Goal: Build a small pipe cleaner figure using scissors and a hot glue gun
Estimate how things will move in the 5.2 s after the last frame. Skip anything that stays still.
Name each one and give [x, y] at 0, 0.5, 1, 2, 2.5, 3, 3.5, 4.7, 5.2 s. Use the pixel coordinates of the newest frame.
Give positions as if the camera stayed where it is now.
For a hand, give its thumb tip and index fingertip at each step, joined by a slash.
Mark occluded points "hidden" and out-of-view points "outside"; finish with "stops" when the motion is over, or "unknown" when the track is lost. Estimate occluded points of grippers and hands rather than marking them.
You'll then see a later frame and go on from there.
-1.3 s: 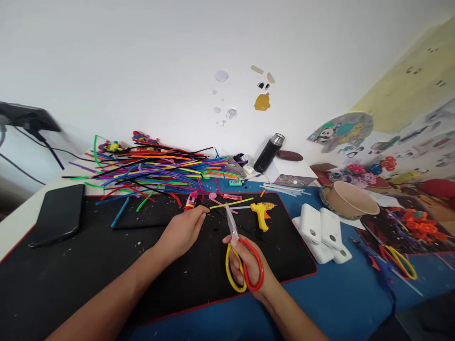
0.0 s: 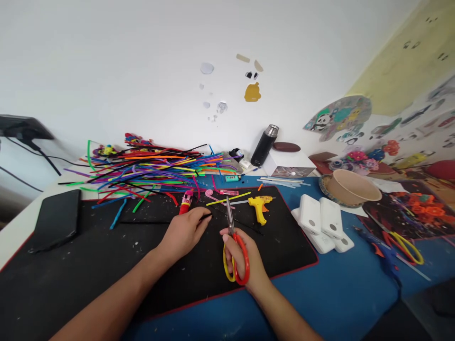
red and yellow handled scissors: [233, 240] [222, 219] [219, 217] [226, 223] [224, 224] [225, 223] [224, 223] [225, 224] [227, 222]
right hand: [224, 232]/[221, 235] [212, 211]/[212, 216] [208, 211]/[210, 215] [216, 215]/[216, 219] [215, 216]/[215, 221] [217, 215]/[216, 219] [215, 216]/[215, 220] [215, 217]/[216, 221] [219, 215]/[217, 219]

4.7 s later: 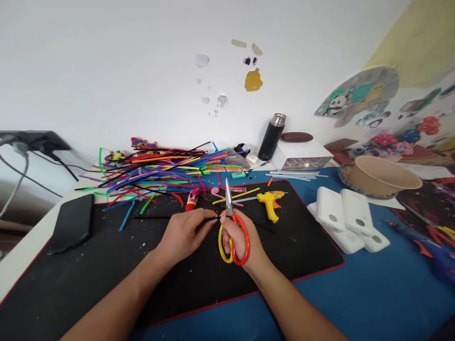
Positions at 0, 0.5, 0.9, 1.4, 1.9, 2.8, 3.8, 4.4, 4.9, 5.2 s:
red and yellow handled scissors: [231, 222] [234, 220] [230, 222] [231, 220] [235, 219] [235, 219] [238, 217] [236, 219] [246, 213] [243, 213]
black pipe cleaner: [170, 218] [170, 217] [170, 217] [168, 217] [165, 219] [161, 218] [142, 196] [152, 192] [156, 193] [158, 193]
left hand: [214, 220]/[217, 218] [212, 218]/[214, 217] [212, 219]/[214, 217] [210, 217]/[213, 215] [208, 222]/[209, 223] [198, 205]/[205, 198] [178, 191]/[181, 187] [185, 194]/[189, 196] [188, 197]/[191, 200] [192, 199]/[193, 202]
right hand: [219, 215]/[222, 219] [224, 213]/[223, 217] [219, 215]/[220, 218] [222, 212]/[221, 217] [226, 211]/[224, 216] [225, 210]/[223, 215] [244, 205]/[224, 206] [242, 208]/[221, 209] [252, 200]/[231, 203] [249, 200]/[230, 203]

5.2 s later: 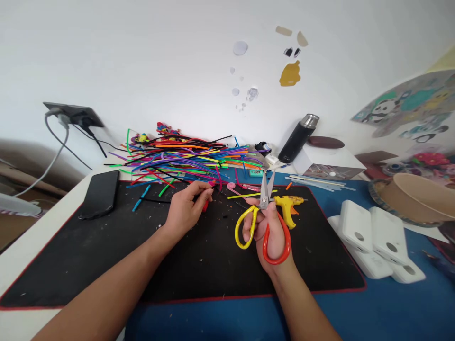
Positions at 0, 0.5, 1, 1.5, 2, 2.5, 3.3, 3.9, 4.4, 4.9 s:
red and yellow handled scissors: [263, 214] [260, 215] [258, 216] [256, 217] [255, 217] stops
black pipe cleaner: [179, 179] [180, 180] [180, 180] [180, 179] [180, 179] [180, 179] [180, 179] [179, 179] [163, 173] [168, 175]
left hand: [210, 190]/[210, 194] [212, 191]/[212, 194] [212, 194]/[214, 196] [213, 194]/[214, 196] [214, 195]/[215, 196] [215, 196]/[216, 197] [215, 196]/[216, 197] [212, 193]/[212, 194] [195, 178]/[195, 180] [198, 181]/[198, 184]
right hand: [272, 201]/[249, 201] [268, 202]/[246, 202] [266, 201]/[243, 203] [263, 202]/[242, 205] [260, 202]/[240, 206] [259, 202]/[238, 207] [255, 204]/[236, 208] stops

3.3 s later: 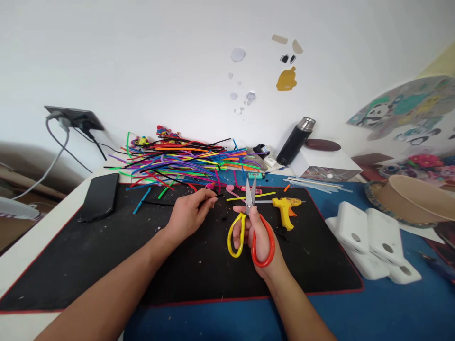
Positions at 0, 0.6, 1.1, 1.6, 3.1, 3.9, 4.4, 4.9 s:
red and yellow handled scissors: [250, 218] [250, 218] [250, 218] [249, 220] [229, 238] stops
black pipe cleaner: [179, 182] [178, 182] [163, 176] [167, 177] [171, 206] stops
left hand: [214, 199]/[215, 199] [210, 195]/[211, 196] [194, 181]/[194, 182] [197, 183]/[197, 186] [214, 201]/[217, 202] stops
right hand: [253, 205]/[234, 210] [253, 206]/[235, 209] [254, 206]/[234, 209] [251, 207]/[233, 211] [217, 230]/[214, 236] [213, 225]/[215, 237] [210, 228]/[213, 237] [209, 229]/[213, 236]

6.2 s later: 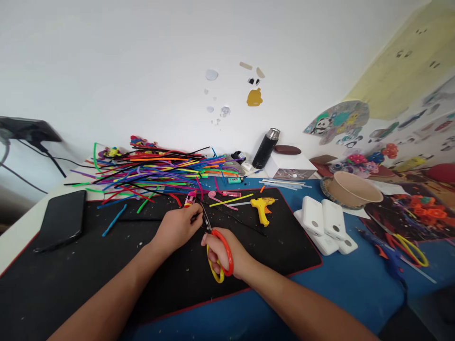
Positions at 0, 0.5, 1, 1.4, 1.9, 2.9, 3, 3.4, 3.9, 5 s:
red and yellow handled scissors: [213, 238] [212, 239] [214, 240] [234, 229] [230, 213] [219, 213] [220, 213] [220, 213] [219, 214] [216, 212]
left hand: [199, 215]/[201, 217] [201, 217]/[199, 222] [198, 208]/[200, 207] [198, 207]/[203, 203] [199, 209]/[202, 208] [197, 208]/[201, 207] [197, 207]/[201, 207] [197, 208]/[201, 206] [198, 209]/[202, 209] [197, 207]/[201, 205]
right hand: [202, 239]/[200, 243] [204, 244]/[203, 246] [201, 237]/[203, 245] [221, 224]/[223, 229] [223, 216]/[223, 218] [215, 213]/[218, 213] [216, 214]/[219, 213] [217, 215]/[218, 213] [216, 215]/[218, 213] [216, 217]/[215, 212]

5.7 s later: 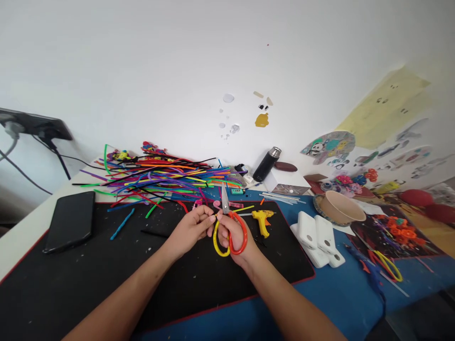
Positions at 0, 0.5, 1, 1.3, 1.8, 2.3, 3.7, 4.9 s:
red and yellow handled scissors: [227, 220] [227, 221] [227, 219] [231, 219] [226, 221] [237, 219] [229, 225] [230, 224]
black pipe cleaner: [178, 232] [180, 231] [177, 232] [174, 233] [172, 239] [171, 241] stops
left hand: [219, 216]/[213, 220] [221, 220]/[214, 229] [215, 217]/[209, 222] [217, 217]/[208, 221] [220, 222]/[214, 228] [220, 222]/[213, 227] [222, 225]/[214, 233] [221, 222]/[218, 226]
right hand: [218, 214]/[219, 220] [217, 216]/[221, 228] [218, 212]/[219, 220] [220, 214]/[223, 217] [214, 219]/[217, 221] [228, 210]/[229, 218] [217, 225]/[220, 227] [219, 223]/[222, 226]

